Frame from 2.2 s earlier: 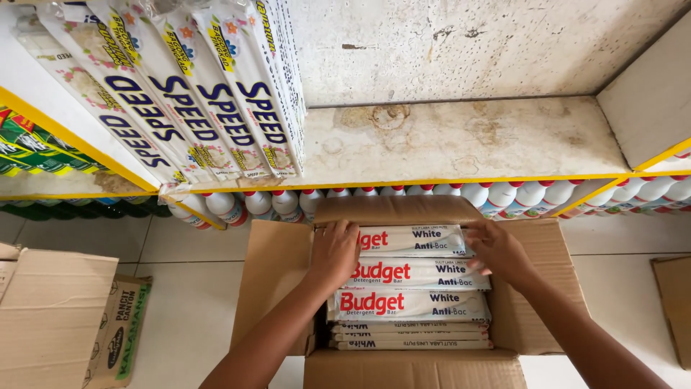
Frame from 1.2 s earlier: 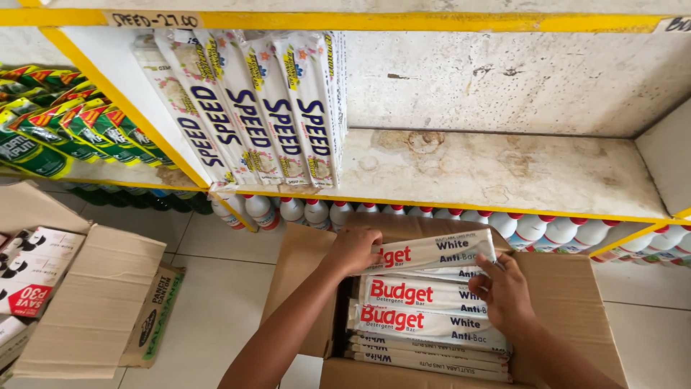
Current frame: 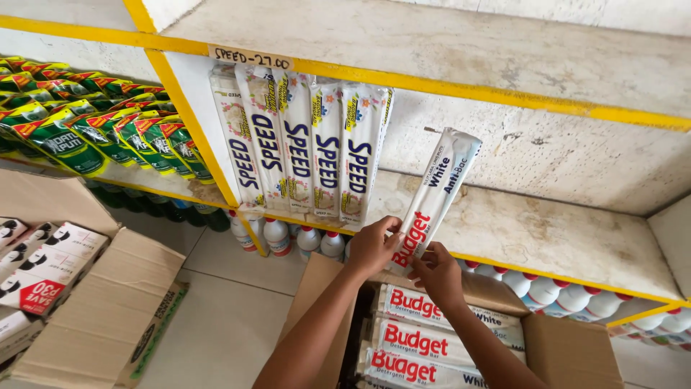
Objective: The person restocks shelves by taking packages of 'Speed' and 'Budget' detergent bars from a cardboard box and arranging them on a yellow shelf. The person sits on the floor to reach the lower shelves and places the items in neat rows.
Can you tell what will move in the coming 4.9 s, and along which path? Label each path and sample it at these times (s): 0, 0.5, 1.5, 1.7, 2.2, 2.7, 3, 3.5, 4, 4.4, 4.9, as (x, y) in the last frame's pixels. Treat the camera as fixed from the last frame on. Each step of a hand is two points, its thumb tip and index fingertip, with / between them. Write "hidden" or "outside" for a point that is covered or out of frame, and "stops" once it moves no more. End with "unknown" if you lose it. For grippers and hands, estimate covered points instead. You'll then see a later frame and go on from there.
white Budget detergent bar: (434, 201) (425, 145) (418, 106) (421, 105) (419, 106) (418, 108) (397, 115) stops
left hand: (403, 234)/(400, 225) (399, 190)/(400, 172) (393, 172)/(392, 143) (392, 174)/(392, 144) (390, 169)/(392, 146) (395, 175)/(393, 152) (421, 200)/(420, 191) (425, 324)/(413, 324) (434, 367)/(433, 333) (434, 344)/(430, 339) (431, 349)/(435, 342)
right hand: (409, 258)/(416, 253) (413, 186)/(417, 181) (396, 149)/(394, 143) (398, 149)/(395, 142) (400, 150)/(401, 157) (404, 154)/(407, 159) (436, 195)/(435, 198) (473, 360)/(463, 363) (457, 379)/(445, 375) (452, 382)/(439, 378) (455, 381)/(457, 364)

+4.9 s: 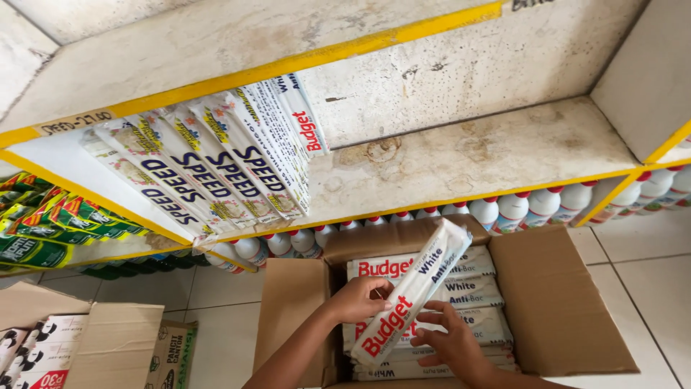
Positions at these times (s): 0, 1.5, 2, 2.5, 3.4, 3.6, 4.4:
white Budget detergent bar: (411, 294) (324, 91) (317, 83) (312, 83) (309, 84) (306, 94) (306, 94)
left hand: (391, 306)/(395, 298) (315, 134)/(308, 114) (316, 141)/(305, 118) (316, 144)/(301, 121) (319, 148)/(306, 118) (316, 148)/(301, 118) (357, 238)/(358, 238)
right hand: (417, 326)/(421, 309) (332, 122)/(331, 112) (326, 114)/(328, 106) (324, 113)/(330, 113) (327, 119)/(332, 115) (332, 123)/(337, 112) (400, 285)/(390, 281)

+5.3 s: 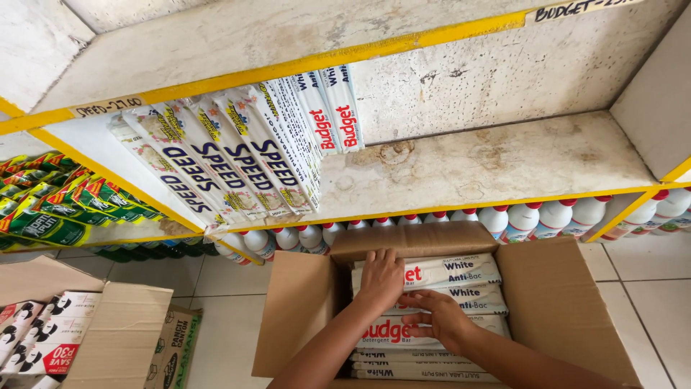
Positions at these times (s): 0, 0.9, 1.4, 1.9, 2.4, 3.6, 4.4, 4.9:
white Budget detergent bar: (428, 272) (406, 300) (393, 181) (366, 99) (364, 85) (356, 83) (358, 96) (358, 96)
left hand: (399, 273)/(398, 262) (382, 313)/(386, 305) (372, 214)/(371, 204) (366, 142)/(358, 122) (361, 147)/(359, 128) (369, 157)/(362, 131) (361, 158)/(354, 135) (384, 238)/(386, 237)
right hand: (418, 296)/(408, 297) (402, 333)/(411, 326) (390, 234)/(391, 229) (379, 134)/(381, 128) (374, 119)/(377, 111) (367, 114)/(374, 111) (403, 143)/(402, 134) (426, 288)/(416, 282)

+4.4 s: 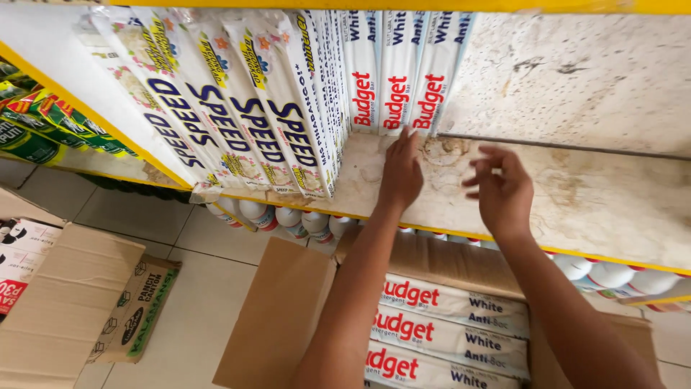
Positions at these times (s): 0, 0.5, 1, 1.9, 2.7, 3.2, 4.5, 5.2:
white Budget detergent bar: (434, 373) (434, 373) (434, 373) outside (473, 289) (478, 165) (465, 89) (469, 86)
left hand: (414, 162)/(413, 133) (425, 278)/(426, 274) (414, 332)/(412, 327) outside/(393, 363) (442, 379)/(429, 325) (445, 218)/(444, 202) (432, 155)/(440, 124) (436, 159)/(440, 124)
right hand: (480, 165)/(480, 153) (458, 343)/(445, 328) outside/(431, 376) outside outside/(429, 351) (466, 246)/(470, 224) (467, 119)/(473, 110) (471, 118)/(476, 117)

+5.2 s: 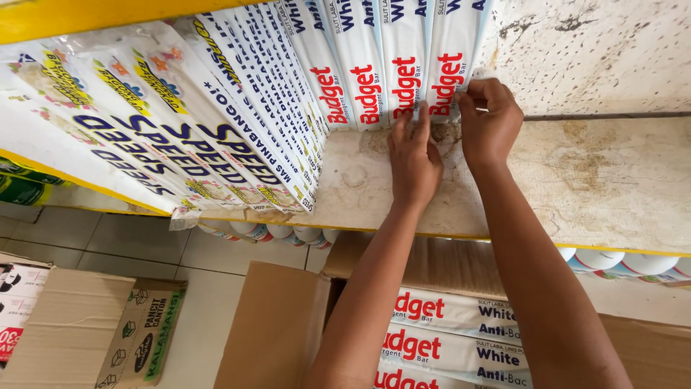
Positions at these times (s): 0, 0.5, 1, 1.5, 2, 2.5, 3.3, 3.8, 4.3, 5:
white Budget detergent bar: (455, 54) (457, 53) (452, 70) stops
white Budget detergent bar: (445, 353) (445, 353) (445, 353) (445, 353) (445, 353) (442, 365) (448, 372) outside outside (542, 84)
left hand: (426, 144)/(426, 104) (422, 149)/(426, 101) (418, 150)/(425, 103) (423, 153)/(419, 115) (439, 304)/(436, 300) (414, 387)/(409, 351) outside/(416, 355) outside outside (489, 141)/(496, 109)
right hand: (461, 92)/(467, 90) (467, 81)/(478, 74) (480, 85)/(485, 66) (489, 150)/(494, 115) (489, 312)/(478, 298) outside (441, 384)/(424, 379) outside outside (514, 164)/(519, 149)

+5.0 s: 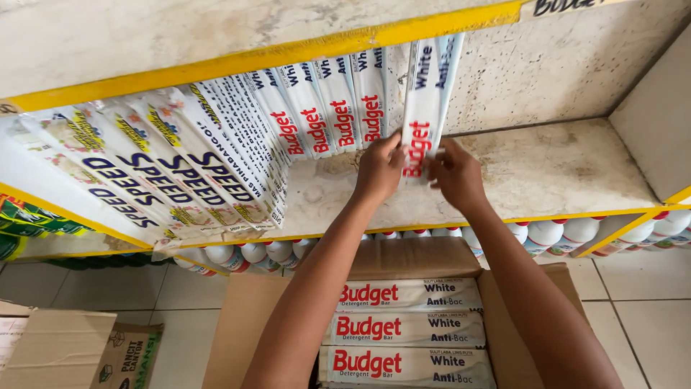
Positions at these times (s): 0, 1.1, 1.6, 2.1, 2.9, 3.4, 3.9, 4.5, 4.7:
white Budget detergent bar: (428, 108) (404, 100) (401, 101) (400, 98) (404, 108) stops
white Budget detergent bar: (407, 295) (407, 295) (407, 295) (407, 295) (407, 295) (417, 295) (424, 298) (426, 315) (418, 319)
left hand: (407, 148)/(408, 127) (390, 138)/(390, 103) (392, 140)/(387, 103) (385, 138)/(383, 103) (393, 248)/(386, 250) (374, 310)/(374, 292) (380, 313)/(376, 306) (380, 324)/(378, 304) (376, 330)/(378, 323)
right hand: (427, 161)/(429, 151) (410, 127)/(418, 125) (408, 127)/(414, 121) (415, 126)/(420, 103) (419, 202)/(417, 196) (409, 329)/(400, 325) (405, 317)/(397, 319) (411, 328)/(401, 343) (406, 339)/(401, 347)

